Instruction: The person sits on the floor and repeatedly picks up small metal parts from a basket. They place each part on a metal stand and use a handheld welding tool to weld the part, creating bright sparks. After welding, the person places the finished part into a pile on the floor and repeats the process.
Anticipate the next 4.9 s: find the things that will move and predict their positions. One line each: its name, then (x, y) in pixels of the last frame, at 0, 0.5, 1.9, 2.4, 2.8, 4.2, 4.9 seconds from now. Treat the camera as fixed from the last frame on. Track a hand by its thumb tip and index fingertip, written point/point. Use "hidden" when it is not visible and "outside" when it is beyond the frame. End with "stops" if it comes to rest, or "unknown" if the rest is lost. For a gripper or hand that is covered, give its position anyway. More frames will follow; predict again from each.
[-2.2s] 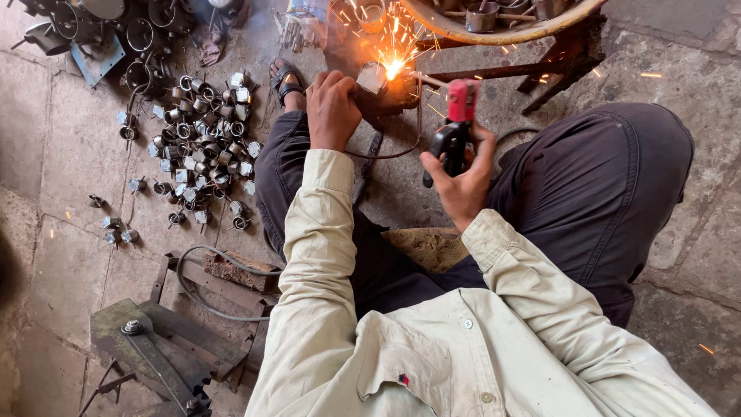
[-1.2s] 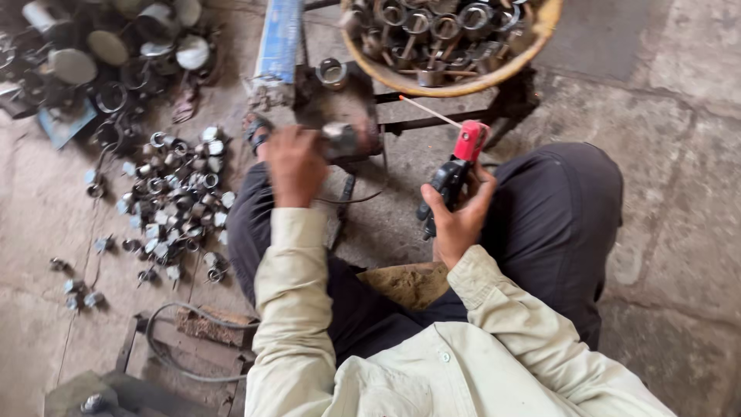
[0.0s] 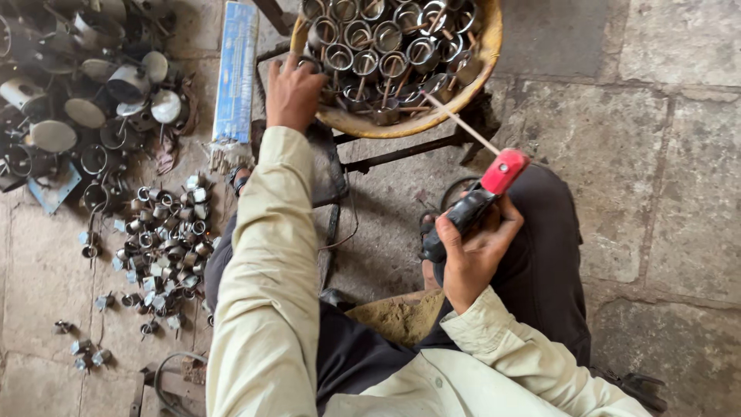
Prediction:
red and black welding electrode holder: (477, 202) (464, 206) (399, 224) (397, 223) (388, 225) (398, 215) (384, 220)
small metal cup with square plate and stem: (308, 67) (295, 57) (323, 177) (325, 175) (322, 174) stops
left hand: (316, 84)/(324, 80) (294, 64)/(297, 59) (309, 194)/(307, 189) (287, 194)/(287, 183) (303, 193)/(303, 188) stops
right hand: (442, 222)/(494, 191) (428, 230)/(478, 194) (376, 253)/(412, 213) (375, 250)/(409, 213) (369, 252)/(398, 213) (373, 243)/(409, 202) (364, 250)/(396, 206)

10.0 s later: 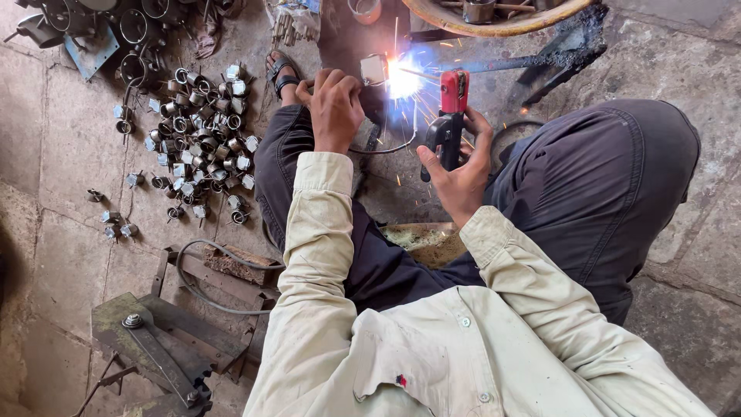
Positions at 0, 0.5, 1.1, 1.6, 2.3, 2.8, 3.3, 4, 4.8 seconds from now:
red and black welding electrode holder: (448, 120) (461, 117) (451, 120) (452, 120) (466, 125) (473, 132) (490, 127) (650, 142) (611, 144)
small metal cup with square plate and stem: (374, 70) (374, 69) (376, 68) (376, 68) (378, 77) (364, 71) (121, 290) stops
left hand: (355, 89)/(358, 91) (354, 92)/(357, 87) (355, 94)/(357, 86) (357, 93)/(359, 86) (359, 98)/(357, 89) (342, 88)/(340, 82) (192, 124)/(180, 119) outside outside
right hand: (421, 150)/(467, 106) (431, 146)/(482, 108) (425, 149)/(471, 107) (425, 149)/(472, 107) (435, 148)/(485, 114) (444, 148)/(497, 117) (459, 143)/(495, 113) (574, 141)/(672, 136) (548, 158)/(638, 131)

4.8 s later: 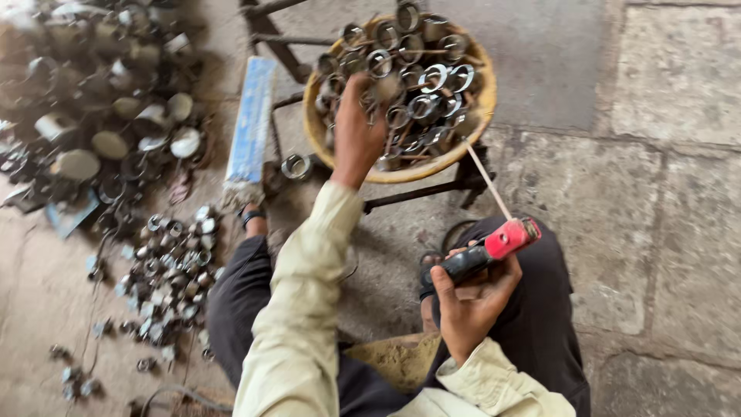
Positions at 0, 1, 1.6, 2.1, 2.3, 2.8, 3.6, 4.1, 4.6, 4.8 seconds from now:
red and black welding electrode holder: (480, 255) (383, 264) (375, 247) (367, 250) (373, 252) (362, 254) (355, 253) (358, 250) (359, 248) (366, 243)
small metal cup with square plate and stem: (383, 89) (304, 212) (310, 207) (309, 206) (315, 209) (310, 209) stops
left hand: (383, 106)/(370, 81) (289, 230)/(287, 210) (292, 221)/(291, 214) (291, 219)/(292, 214) (286, 218)/(288, 210) (291, 224)/(292, 218) stops
right hand: (435, 271)/(498, 242) (371, 272)/(385, 246) (352, 278)/(385, 234) (348, 282)/(377, 236) (352, 279)/(385, 235) (342, 284)/(376, 237) (342, 288)/(366, 241) (343, 285)/(371, 238) (344, 284)/(372, 237) (349, 278)/(380, 233)

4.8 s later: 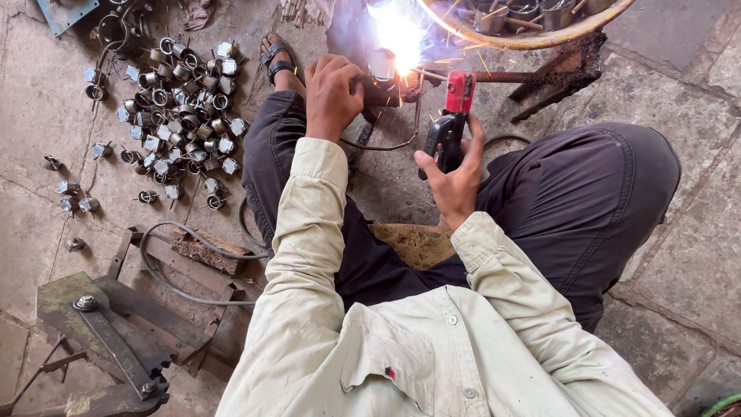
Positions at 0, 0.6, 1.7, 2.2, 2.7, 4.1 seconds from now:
red and black welding electrode holder: (450, 120) (449, 121) (473, 123) (473, 130) (482, 134) (543, 122)
small metal cup with square plate and stem: (381, 65) (379, 64) (381, 64) (401, 68) (189, 22) (66, 118)
left hand: (359, 84)/(361, 79) (358, 81)/(360, 80) (361, 84)/(362, 75) (369, 84)/(371, 79) (194, 73)/(155, 79) outside
right hand: (419, 155)/(468, 113) (417, 156)/(467, 114) (436, 150)/(492, 114) (436, 153)/(489, 119) (448, 153)/(498, 121) (495, 138)/(559, 115)

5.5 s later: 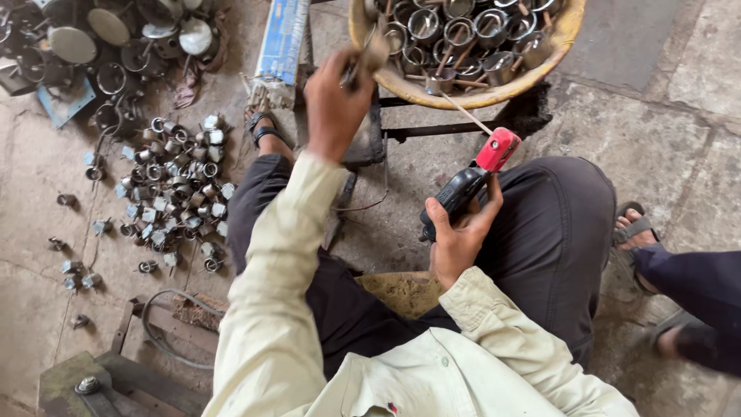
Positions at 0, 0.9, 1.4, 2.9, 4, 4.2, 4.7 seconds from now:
red and black welding electrode holder: (471, 181) (427, 183) (414, 186) (408, 182) stops
small metal cup with square plate and stem: (370, 56) (352, 135) stops
left hand: (364, 70)/(357, 54) (336, 152)/(337, 143) (333, 156)/(333, 146) (329, 149)/(335, 141) stops
right hand: (430, 203)/(487, 171) (397, 213)/(442, 173) (389, 216)/(432, 174) (386, 217)/(425, 173) (390, 213)/(431, 168) (386, 215)/(425, 169) (386, 214)/(425, 169)

